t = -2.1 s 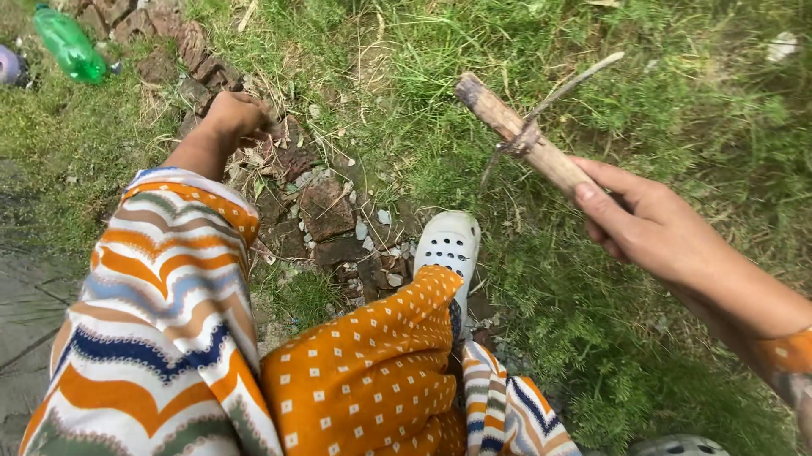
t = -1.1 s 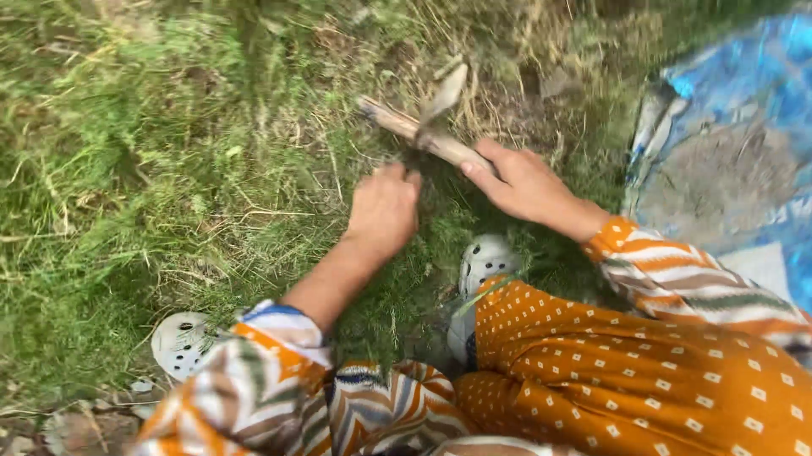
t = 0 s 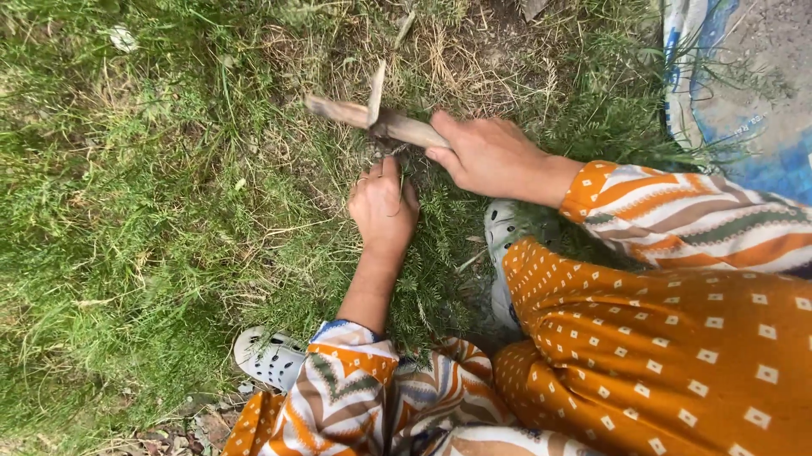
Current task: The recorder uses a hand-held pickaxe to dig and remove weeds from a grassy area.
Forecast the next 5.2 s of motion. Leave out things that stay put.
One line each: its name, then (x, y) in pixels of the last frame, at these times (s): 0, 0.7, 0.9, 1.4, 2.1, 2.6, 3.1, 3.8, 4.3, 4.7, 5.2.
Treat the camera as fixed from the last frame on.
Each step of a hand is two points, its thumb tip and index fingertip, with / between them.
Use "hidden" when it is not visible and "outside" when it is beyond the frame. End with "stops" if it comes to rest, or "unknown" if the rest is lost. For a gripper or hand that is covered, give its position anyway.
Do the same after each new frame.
wooden-handled hand pickaxe: (416, 132) (420, 139) (418, 133) (409, 141) (414, 132) (422, 138) (419, 131) (327, 102) (128, 268) (81, 277) (148, 187)
left hand: (403, 184)/(393, 168) (414, 178)/(397, 176) (411, 176)/(397, 179) (391, 187)/(388, 188) (386, 185)/(390, 180) (388, 184)/(391, 182) (393, 179)/(393, 173) (35, 300)/(53, 299) outside outside (139, 259)/(140, 247)
right hand: (426, 147)/(439, 135) (436, 160)/(448, 148) (432, 151)/(442, 136) (434, 162)/(443, 151) (432, 158)/(439, 143) (440, 162)/(452, 151) (439, 158)/(430, 126) (355, 128)/(343, 85) (158, 289)/(144, 249) (103, 291)/(113, 277) (163, 203)/(187, 210)

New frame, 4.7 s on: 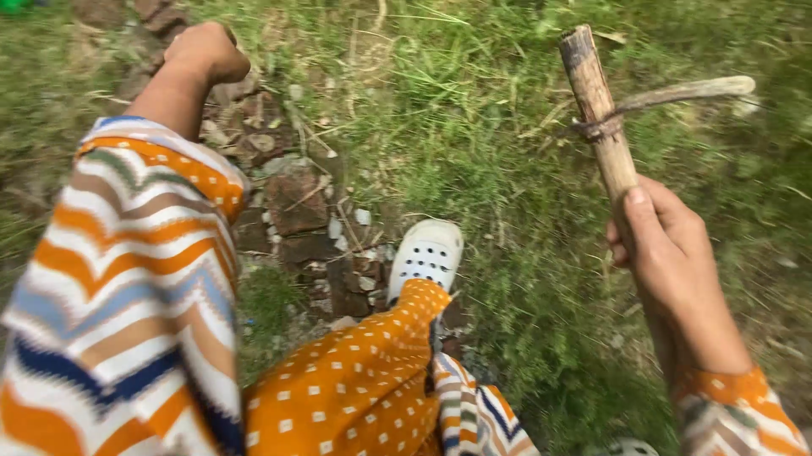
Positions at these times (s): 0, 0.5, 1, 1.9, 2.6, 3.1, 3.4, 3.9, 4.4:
wooden-handled hand pickaxe: (617, 167) (687, 190) (675, 132) (599, 76) (598, 92) (585, 93) (564, 101) (585, 71) (564, 101)
left hand: (232, 62)/(231, 48) (556, 165)/(550, 155) (482, 66)/(477, 3) (508, 87)/(514, 74) (566, 117)/(566, 95) (500, 120)/(497, 105) (501, 123)/(496, 105) (509, 127)/(519, 66) (507, 130)/(513, 82)
right hand: (621, 192)/(604, 183) (680, 206)/(657, 215) (646, 168)/(645, 155) (577, 115)/(604, 77) (576, 115)/(599, 81) (564, 126)/(596, 84) (555, 129)/(583, 91) (562, 112)/(604, 59) (557, 135)/(588, 85)

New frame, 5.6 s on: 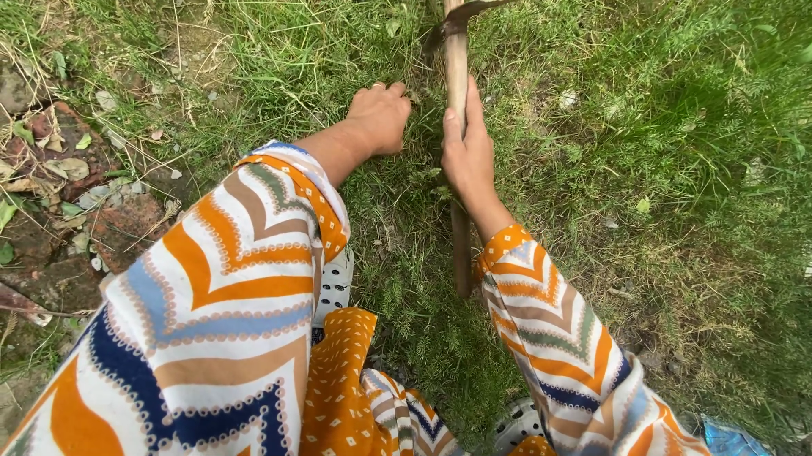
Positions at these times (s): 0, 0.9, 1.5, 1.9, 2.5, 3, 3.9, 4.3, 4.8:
wooden-handled hand pickaxe: (457, 76) (435, 77) (439, 86) (442, 71) (435, 80) (436, 85) (439, 75) (437, 79) (424, 90)
right hand: (448, 113)/(471, 79) (431, 111)/(448, 69) (436, 114)/(453, 76) (439, 105)/(457, 68) (433, 111)/(449, 72) (439, 112)/(456, 73) (439, 110)/(453, 69) (441, 114)/(453, 75) (425, 114)/(439, 70)

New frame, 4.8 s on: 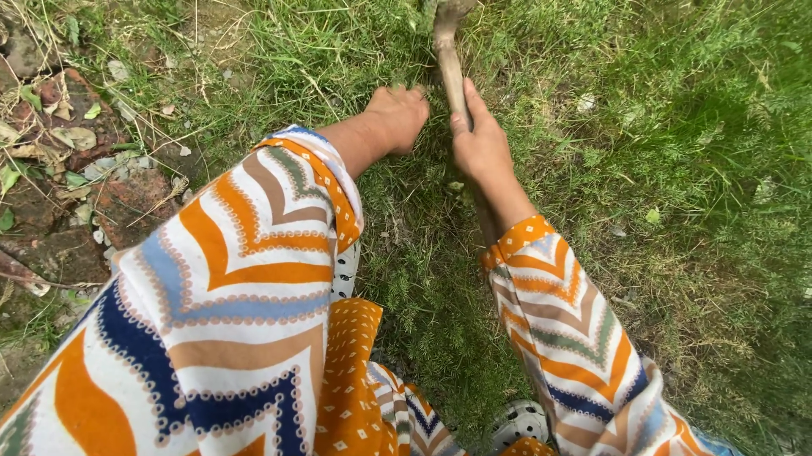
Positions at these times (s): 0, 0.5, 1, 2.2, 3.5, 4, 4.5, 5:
wooden-handled hand pickaxe: (453, 82) (473, 70) (460, 89) (438, 95) (365, 123) (536, 123) (572, 140) (494, 147)
left hand: (402, 142)/(416, 110) (405, 137)/(418, 108) (411, 137)/(431, 89) (397, 101)/(392, 38) (141, 152)/(60, 123) (340, 72)/(352, 75) (440, 273)/(443, 254) (370, 130)/(348, 85)
right hand: (452, 107)/(470, 63) (467, 103)/(488, 62) (460, 118)/(479, 83) (440, 130)/(444, 97) (379, 169)/(379, 126) (520, 147)/(529, 100) (571, 166)/(585, 128) (486, 193)/(496, 155)

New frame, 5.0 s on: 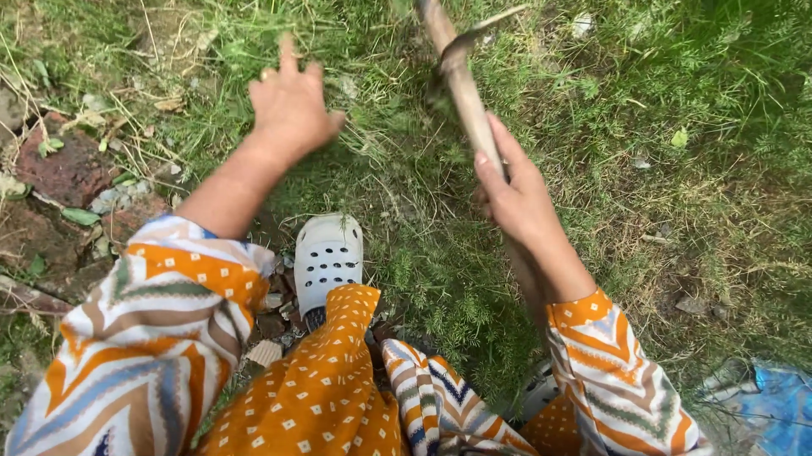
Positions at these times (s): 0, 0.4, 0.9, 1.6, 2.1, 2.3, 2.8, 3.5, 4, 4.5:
wooden-handled hand pickaxe: (473, 114) (395, 108) (392, 114) (388, 130) (384, 128) (386, 120) (378, 136) (379, 140) (373, 135) (374, 132)
left hand: (341, 119)/(309, 74) (344, 112)/(338, 81) (350, 154)/(324, 136) (336, 154)/(342, 159) (338, 159)/(341, 161) (326, 155)/(337, 161) (324, 147)/(331, 123) (318, 141)/(329, 132) (328, 161)/(332, 133) (311, 144)/(324, 121)
right hand: (473, 167)/(479, 122) (409, 149)/(412, 115) (398, 153)/(407, 116) (392, 172)/(403, 139) (394, 169)/(404, 132) (392, 165)/(403, 130) (392, 171)/(401, 133) (392, 174)/(397, 143) (378, 180)/(390, 144) (386, 176)/(397, 144)

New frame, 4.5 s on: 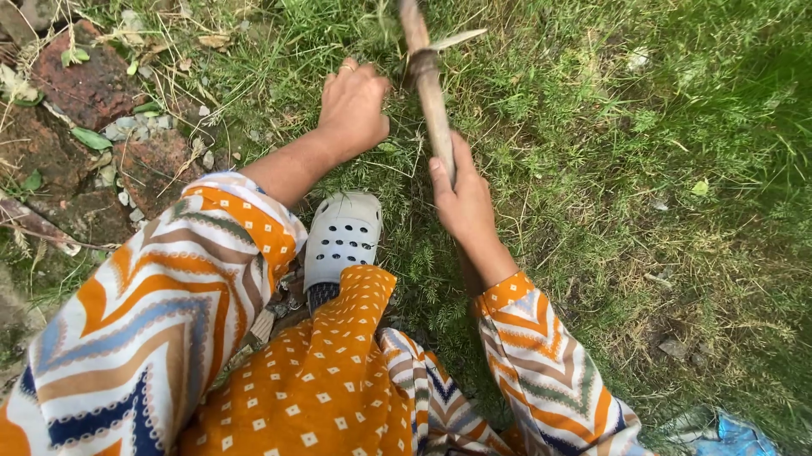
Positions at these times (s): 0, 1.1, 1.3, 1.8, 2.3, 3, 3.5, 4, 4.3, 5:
wooden-handled hand pickaxe: (434, 111) (438, 130) (420, 112) (374, 120) (502, 121) (442, 118) (459, 110) (437, 119) (442, 108) (443, 113)
small broad-leafed green weed: hidden hidden (293, 77) (29, 124) (9, 117) stops
left hand: (362, 112)/(380, 91) (356, 102)/(368, 96) (289, 81)/(292, 72) (15, 129)/(21, 119) (437, 107)/(441, 108) (363, 124)/(371, 122) (377, 127)/(386, 127) (385, 124)/(397, 116) (397, 165)/(387, 152) (401, 173)/(388, 160)
right hand: (438, 159)/(454, 128) (447, 170)/(460, 141) (424, 171)/(431, 132) (387, 179)/(384, 129) (497, 164)/(486, 168) (444, 161)/(452, 159) (453, 157)/(457, 160) (443, 162)/(452, 162) (440, 153)/(446, 154) (439, 157)/(442, 159)

